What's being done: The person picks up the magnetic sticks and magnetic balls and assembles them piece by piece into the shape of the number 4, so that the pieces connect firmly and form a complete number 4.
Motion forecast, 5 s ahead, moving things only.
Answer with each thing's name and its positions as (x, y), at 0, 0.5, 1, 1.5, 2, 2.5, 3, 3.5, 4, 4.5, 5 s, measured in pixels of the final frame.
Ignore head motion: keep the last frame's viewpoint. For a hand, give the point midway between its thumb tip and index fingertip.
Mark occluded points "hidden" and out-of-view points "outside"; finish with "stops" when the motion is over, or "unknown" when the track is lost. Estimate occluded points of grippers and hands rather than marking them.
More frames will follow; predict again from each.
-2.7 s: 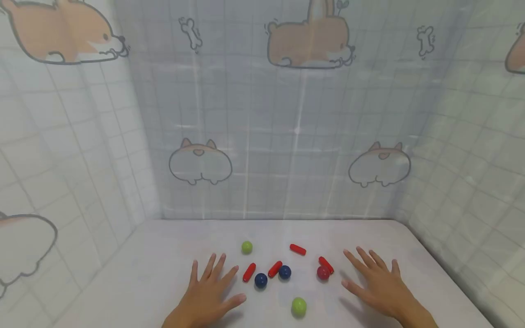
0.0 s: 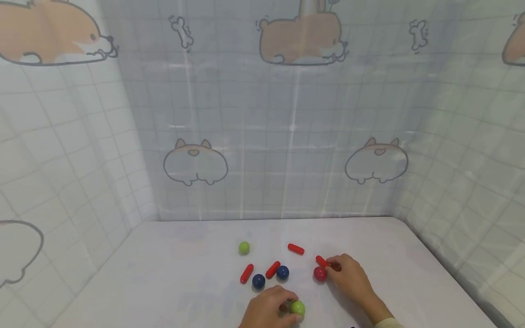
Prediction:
green magnetic ball: (298, 309) (297, 308) (297, 308) (296, 308) (295, 309) (295, 308) (289, 302) (288, 297) (283, 294) stops
red magnetic stick: (323, 262) (323, 263) (322, 264) (322, 266) (324, 269) (325, 269) (329, 267) (332, 268) (327, 268) (322, 277) (313, 291)
right hand: (320, 269) (321, 270) (320, 273) (321, 273) (324, 275) (324, 275) (325, 271) (327, 270) (321, 272) (313, 281) (302, 295)

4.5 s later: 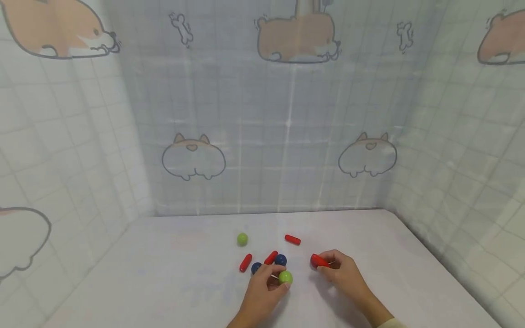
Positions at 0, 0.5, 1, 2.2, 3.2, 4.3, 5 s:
red magnetic stick: (321, 261) (312, 274) (306, 276) (304, 277) (296, 280) stops
right hand: (312, 266) (302, 278) (296, 282) (294, 281) (291, 283) (291, 283) (306, 272)

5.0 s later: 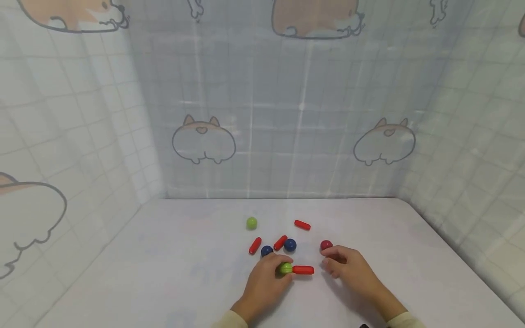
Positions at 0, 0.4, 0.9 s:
right hand: (316, 261) (330, 248) (325, 245)

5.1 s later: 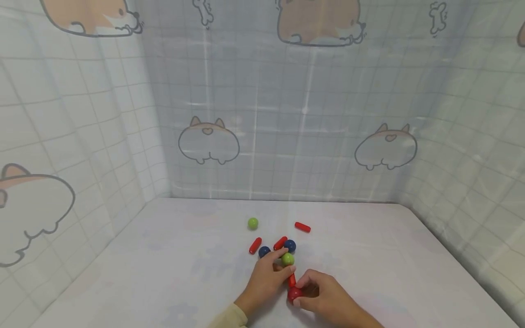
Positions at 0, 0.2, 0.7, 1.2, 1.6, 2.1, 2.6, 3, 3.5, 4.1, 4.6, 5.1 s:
red magnetic stick: (292, 279) (292, 278) (290, 272) (288, 275) (288, 269) stops
red magnetic ball: (295, 295) (295, 294) (295, 293) (291, 292) (292, 285) stops
left hand: (286, 261) (286, 261) (285, 265) (278, 269) (282, 281) (288, 289) (288, 290) stops
right hand: (286, 298) (286, 297) (285, 296) (284, 295) (282, 288) (289, 280) (306, 252) (314, 234) (310, 230) (306, 230) (305, 232) (297, 232)

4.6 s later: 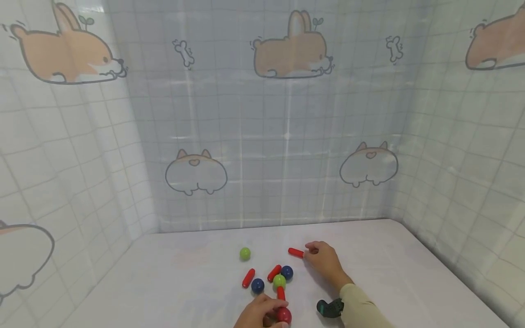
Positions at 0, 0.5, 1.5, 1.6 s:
red magnetic stick: (296, 252) (296, 253) (305, 265) (306, 266)
right hand: (299, 253) (291, 254) (297, 271) (298, 272)

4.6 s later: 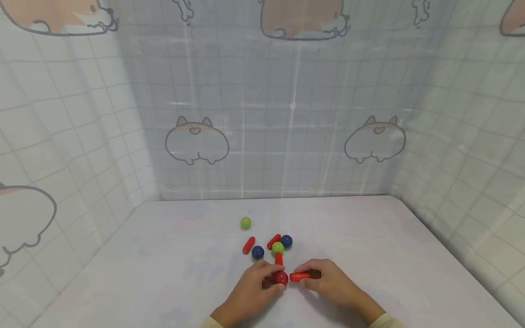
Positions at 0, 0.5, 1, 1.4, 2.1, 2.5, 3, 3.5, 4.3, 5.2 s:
dark blue magnetic ball: (286, 241) (286, 241) (286, 241) (286, 241) (286, 241) (286, 241) (286, 241) (287, 242) (294, 241) (304, 252)
right hand: (289, 281) (289, 282) (288, 282) (290, 279) (295, 250) (293, 247) (285, 243) (279, 244) (286, 245) (294, 252)

